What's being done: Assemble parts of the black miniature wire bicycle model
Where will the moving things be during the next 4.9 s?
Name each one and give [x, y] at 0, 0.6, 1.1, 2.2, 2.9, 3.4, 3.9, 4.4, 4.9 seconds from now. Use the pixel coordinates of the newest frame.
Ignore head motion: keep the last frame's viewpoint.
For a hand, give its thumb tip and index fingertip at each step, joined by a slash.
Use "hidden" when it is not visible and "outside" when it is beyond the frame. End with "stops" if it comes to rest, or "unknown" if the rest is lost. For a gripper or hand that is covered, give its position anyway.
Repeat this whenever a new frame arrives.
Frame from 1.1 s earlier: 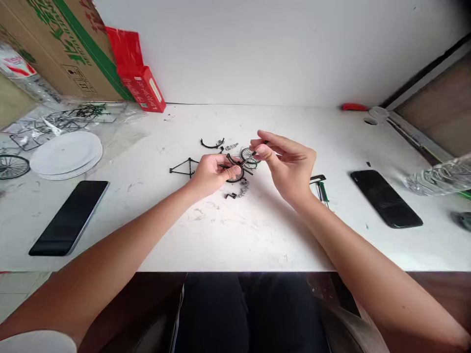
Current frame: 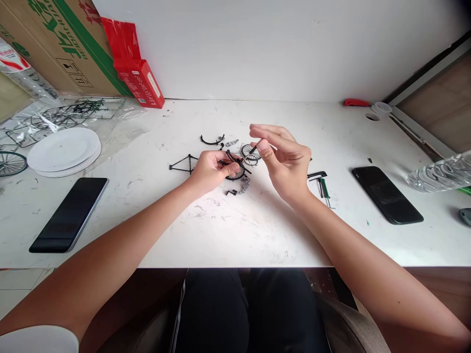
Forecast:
black miniature bicycle front fork: [224, 163] [224, 162] [224, 162] [225, 161] [222, 157] [220, 157] [224, 154] [233, 154] hidden
curved black miniature mudguard: [230, 155] [230, 154] [230, 154] [231, 153] [229, 150] [223, 149] [225, 147] [232, 147] [224, 154]
left hand: [245, 166]/[241, 160] [247, 166]/[241, 162] [247, 166]/[241, 161] [251, 166]/[242, 161] [241, 157]/[241, 154] [237, 154]/[230, 164] [243, 150]/[238, 152] [243, 155]/[237, 149] [237, 143]/[234, 153]
right hand: [257, 144]/[251, 135] [262, 141]/[255, 132] [262, 140]/[263, 138] [269, 136]/[262, 128] [266, 135]/[258, 139] [260, 136]/[254, 139] [237, 155]/[238, 165] [244, 151]/[243, 167] [236, 159]/[239, 180]

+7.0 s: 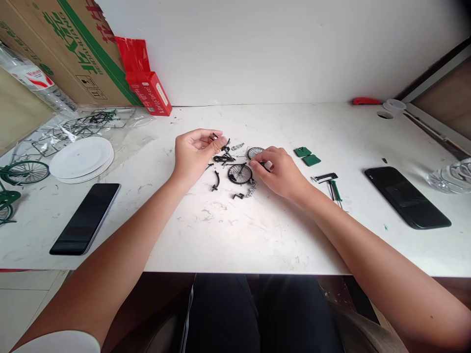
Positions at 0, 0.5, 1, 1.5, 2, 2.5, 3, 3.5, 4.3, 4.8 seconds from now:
black miniature bicycle frame: [189, 169] [189, 169] [196, 170] [190, 165] [215, 139] [217, 140] [223, 146] [223, 146] [225, 148] [227, 150]
black miniature bicycle front fork: [216, 137] [244, 159] [263, 146] [261, 146] [263, 148] [259, 150] [250, 152] [250, 155] [247, 159] [247, 160]
left hand: [230, 136]/[222, 135] [247, 166]/[245, 146] [203, 165]/[194, 159] [194, 157]/[192, 155] [210, 132]/[211, 130] [225, 146]/[218, 145] [231, 147]/[230, 151] [229, 145]/[229, 149] [239, 149]/[232, 155] [243, 149]/[245, 154]
right hand: [252, 161]/[251, 169] [243, 168]/[241, 160] [256, 150]/[259, 150] [254, 152]/[257, 153] [255, 150]/[258, 149] [253, 151]/[258, 149] [254, 149]/[251, 149] [251, 156]/[248, 152] [249, 162]/[247, 156] [248, 162]/[249, 159]

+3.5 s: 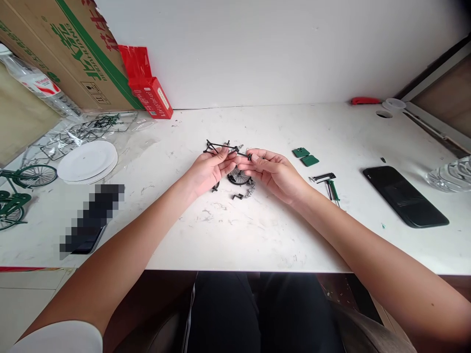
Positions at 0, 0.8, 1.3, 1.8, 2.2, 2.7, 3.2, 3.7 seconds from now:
black miniature bicycle frame: [222, 148] [224, 151] [225, 152] [224, 154] [209, 139] [188, 127] [181, 124] [185, 129]
black miniature bicycle front fork: [248, 157] [245, 161] [245, 162] [247, 160] [230, 141] [210, 128] [209, 129] [209, 135]
left hand: [228, 148]/[228, 151] [237, 151]/[231, 156] [241, 152]/[243, 156] [241, 152]/[250, 161] [222, 131]/[230, 145] [201, 118]/[208, 133] [199, 115]/[207, 132] [202, 120]/[209, 139]
right hand: [249, 157]/[247, 154] [246, 164]/[245, 157] [245, 164]/[247, 161] [248, 160]/[247, 157] [264, 147]/[260, 146] [257, 159]/[251, 156] [261, 155]/[257, 153] [238, 146]/[237, 136]

